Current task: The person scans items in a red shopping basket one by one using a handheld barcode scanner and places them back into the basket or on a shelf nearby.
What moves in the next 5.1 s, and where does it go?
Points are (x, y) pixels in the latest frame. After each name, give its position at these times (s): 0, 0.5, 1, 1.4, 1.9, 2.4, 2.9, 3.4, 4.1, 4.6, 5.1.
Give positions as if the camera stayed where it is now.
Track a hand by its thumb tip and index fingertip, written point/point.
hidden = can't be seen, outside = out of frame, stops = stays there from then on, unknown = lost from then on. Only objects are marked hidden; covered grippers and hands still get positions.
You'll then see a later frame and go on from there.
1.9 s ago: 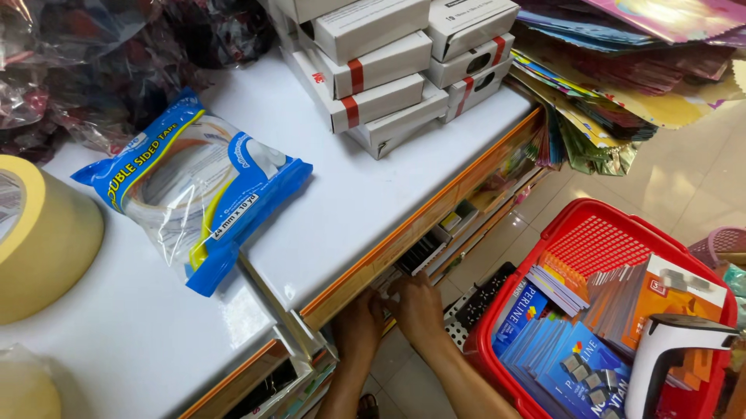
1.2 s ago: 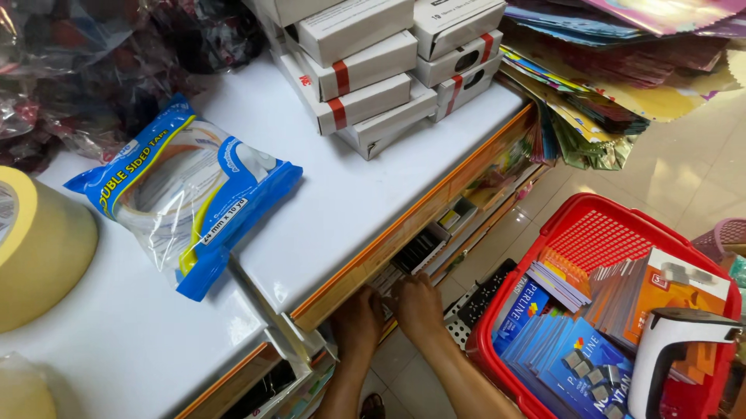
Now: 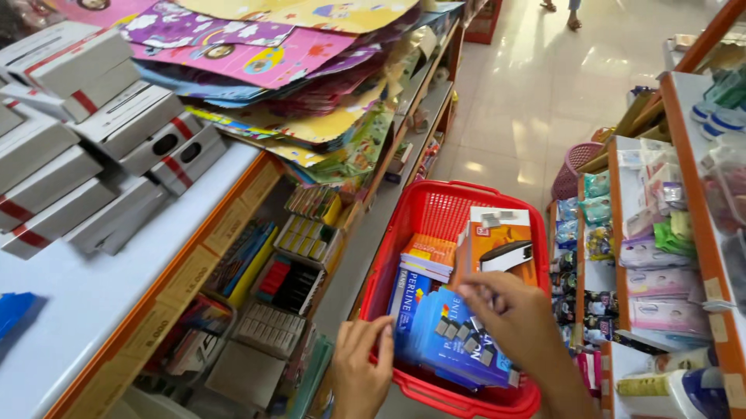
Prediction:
white and black barcode scanner: (499, 263) (499, 263) (499, 263) (499, 263) (499, 263) (499, 263) (504, 277) (506, 277) (441, 329) (431, 332) (430, 329)
small white and grey eraser: (507, 215) (507, 215) (512, 215) (531, 227) (442, 312) (401, 328) (400, 330) (408, 326) (343, 298) (344, 300) (348, 303)
left hand: (388, 329)/(393, 319) (460, 346)/(463, 334) (461, 342)/(462, 330) (466, 329)/(469, 318) (447, 330)/(434, 298) (396, 335)/(406, 310) (391, 332)/(401, 312) (400, 327)/(410, 309) (334, 301)/(346, 285) (336, 306)/(347, 288) (338, 308)/(352, 289)
right hand: (464, 296)/(459, 281) (539, 236)/(537, 231) (520, 218)/(519, 210) (543, 242)/(535, 230) (446, 327)/(434, 324) (418, 346)/(411, 346) (483, 302)/(522, 287) (488, 304)/(521, 282) (443, 367)/(432, 348) (432, 371)/(422, 354) (433, 370)/(425, 360)

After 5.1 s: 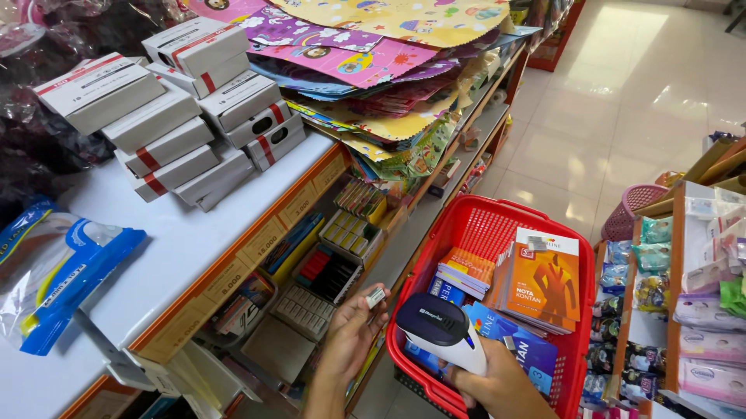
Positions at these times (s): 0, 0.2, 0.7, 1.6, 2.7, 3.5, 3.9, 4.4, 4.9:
white and black barcode scanner: (451, 338) (461, 329) (524, 303) (528, 311) (535, 314) stops
small white and grey eraser: (375, 298) (379, 299) (452, 326) (438, 322) (309, 345) hidden hidden hidden hidden
left hand: (366, 300)/(381, 285) (370, 301)/(384, 287) (448, 326)/(457, 316) (430, 318)/(445, 309) (303, 345)/(307, 335) (306, 351)/(303, 337) (310, 336)/(307, 325) (315, 349)/(314, 337) (301, 338)/(305, 343)
right hand: (449, 376)/(442, 365) (449, 352)/(451, 355) (500, 315)/(538, 310) (519, 323)/(564, 306) (300, 353)/(295, 336) (338, 333)/(319, 331) (340, 327)/(326, 324) (331, 331)/(324, 322) (319, 336)/(320, 323)

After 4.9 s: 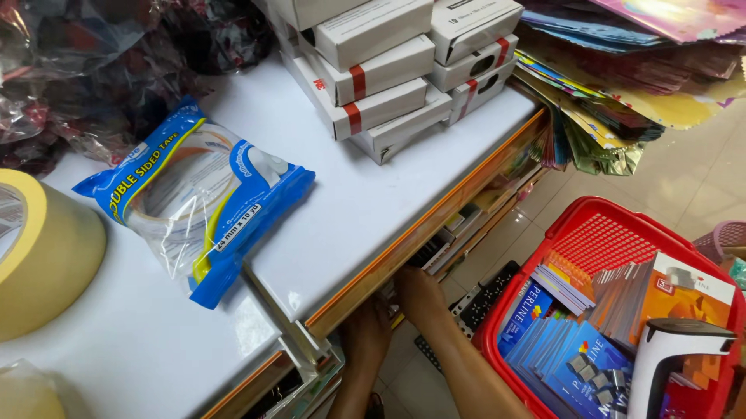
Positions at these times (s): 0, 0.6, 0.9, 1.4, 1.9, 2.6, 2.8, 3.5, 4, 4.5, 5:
small white and grey eraser: (684, 280) (684, 280) (684, 280) (684, 280) (684, 280) (684, 280) (684, 280) (716, 283) (648, 354) (617, 372) (584, 350)
left hand: (380, 302)/(382, 307) (379, 304)/(378, 296) (377, 301)/(380, 297) (376, 301)/(369, 313) (376, 302)/(361, 302) (555, 361)/(558, 347) (601, 388)/(608, 376) (616, 385)/(616, 374) (673, 389)/(656, 353) (662, 400)/(648, 359) (611, 375)/(596, 331)
right hand: (396, 303)/(397, 289) (391, 304)/(396, 295) (385, 295)/(392, 282) (376, 290)/(376, 284) (354, 287)/(355, 282) (661, 317)/(661, 320) outside (720, 287)/outside (705, 374)/(661, 346) (647, 405)/(651, 393) (657, 369)/(725, 373)

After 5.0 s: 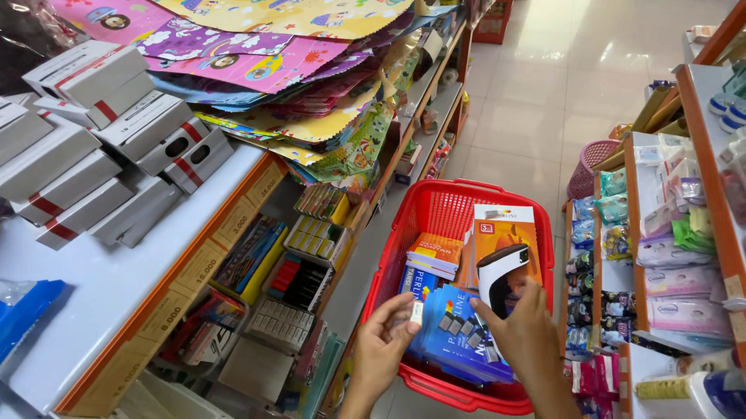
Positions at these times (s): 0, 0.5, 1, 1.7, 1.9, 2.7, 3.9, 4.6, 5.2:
white and black barcode scanner: (494, 279) (499, 273) (425, 321) (421, 319) (422, 318) (499, 281) (490, 285) stops
small white and grey eraser: (416, 313) (400, 310) (354, 292) (356, 297) (356, 296) (419, 312) (337, 321) (287, 353) hidden
left hand: (419, 325)/(410, 294) (389, 310)/(407, 296) (345, 298)/(345, 272) (344, 301)/(343, 276) (346, 303)/(345, 277) (417, 319)/(414, 294) (326, 331)/(325, 310) (289, 369)/(267, 348) (272, 356)/(262, 359)
right hand: (473, 301)/(524, 280) (480, 307)/(499, 282) (424, 357)/(420, 334) (423, 356)/(416, 341) (423, 357)/(416, 339) (473, 295)/(519, 279) (380, 333)/(398, 295) (285, 362)/(281, 358) (266, 336)/(272, 338)

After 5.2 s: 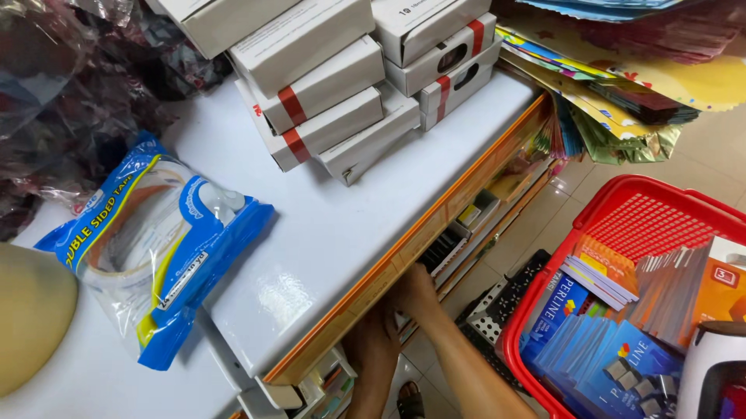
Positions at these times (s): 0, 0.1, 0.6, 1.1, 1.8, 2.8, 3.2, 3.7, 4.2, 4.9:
white and black barcode scanner: (703, 355) (703, 355) (703, 355) (703, 355) (703, 355) (703, 355) (703, 355) (703, 355) (703, 355) (721, 358)
small white and grey eraser: (745, 258) (745, 258) (745, 258) (745, 258) (745, 258) (745, 259) outside (692, 362) (665, 369) (624, 353)
left hand: (389, 307)/(377, 305) (389, 307)/(376, 312) (390, 311)/(381, 318) (390, 317)/(382, 308) (616, 403)/(636, 396) outside/(689, 417) outside/(705, 414) (730, 400)/(688, 345) (698, 388)/(694, 361) (637, 361)/(656, 344)
right hand: (388, 286)/(393, 289) (386, 282)/(389, 286) (377, 279)/(378, 283) (385, 280)/(384, 285) (728, 359)/(710, 331) outside outside (708, 392)/(731, 376) (675, 405)/(697, 389) (736, 397)/outside

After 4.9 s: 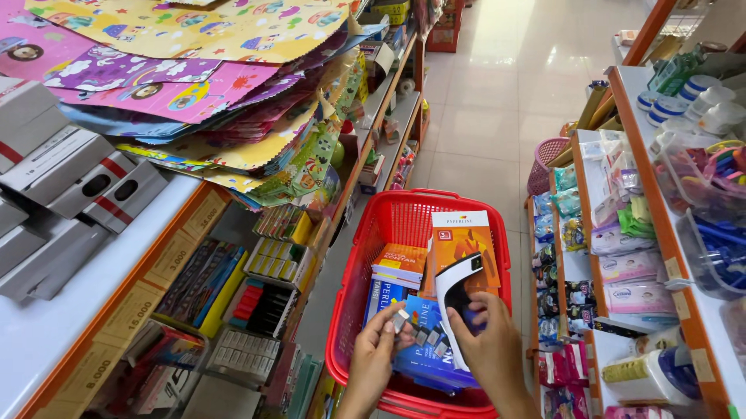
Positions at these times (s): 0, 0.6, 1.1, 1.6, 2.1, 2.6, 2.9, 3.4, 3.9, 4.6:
white and black barcode scanner: (452, 291) (451, 287) (449, 296) (432, 311) (433, 319) (428, 343) (426, 338) (427, 334) (430, 338) (447, 288)
small white and grey eraser: (399, 320) (394, 310) (389, 319) (406, 323) (380, 317) (363, 317) (364, 319) (370, 322) (362, 322) (378, 319)
left hand: (391, 322)/(403, 303) (389, 317)/(399, 306) (381, 313)/(394, 305) (403, 332)/(403, 310) (378, 327)/(381, 301) (361, 325)/(369, 303) (363, 327)/(371, 305) (365, 328)/(373, 305) (354, 327)/(370, 303) (376, 329)/(380, 304)
right hand: (451, 313)/(470, 300) (437, 313)/(465, 293) (429, 326)/(444, 295) (416, 337)/(414, 326) (429, 354)/(423, 337) (436, 385)/(428, 357) (435, 381)/(424, 342) (436, 375)/(425, 344) (439, 379)/(425, 340) (432, 317)/(441, 299)

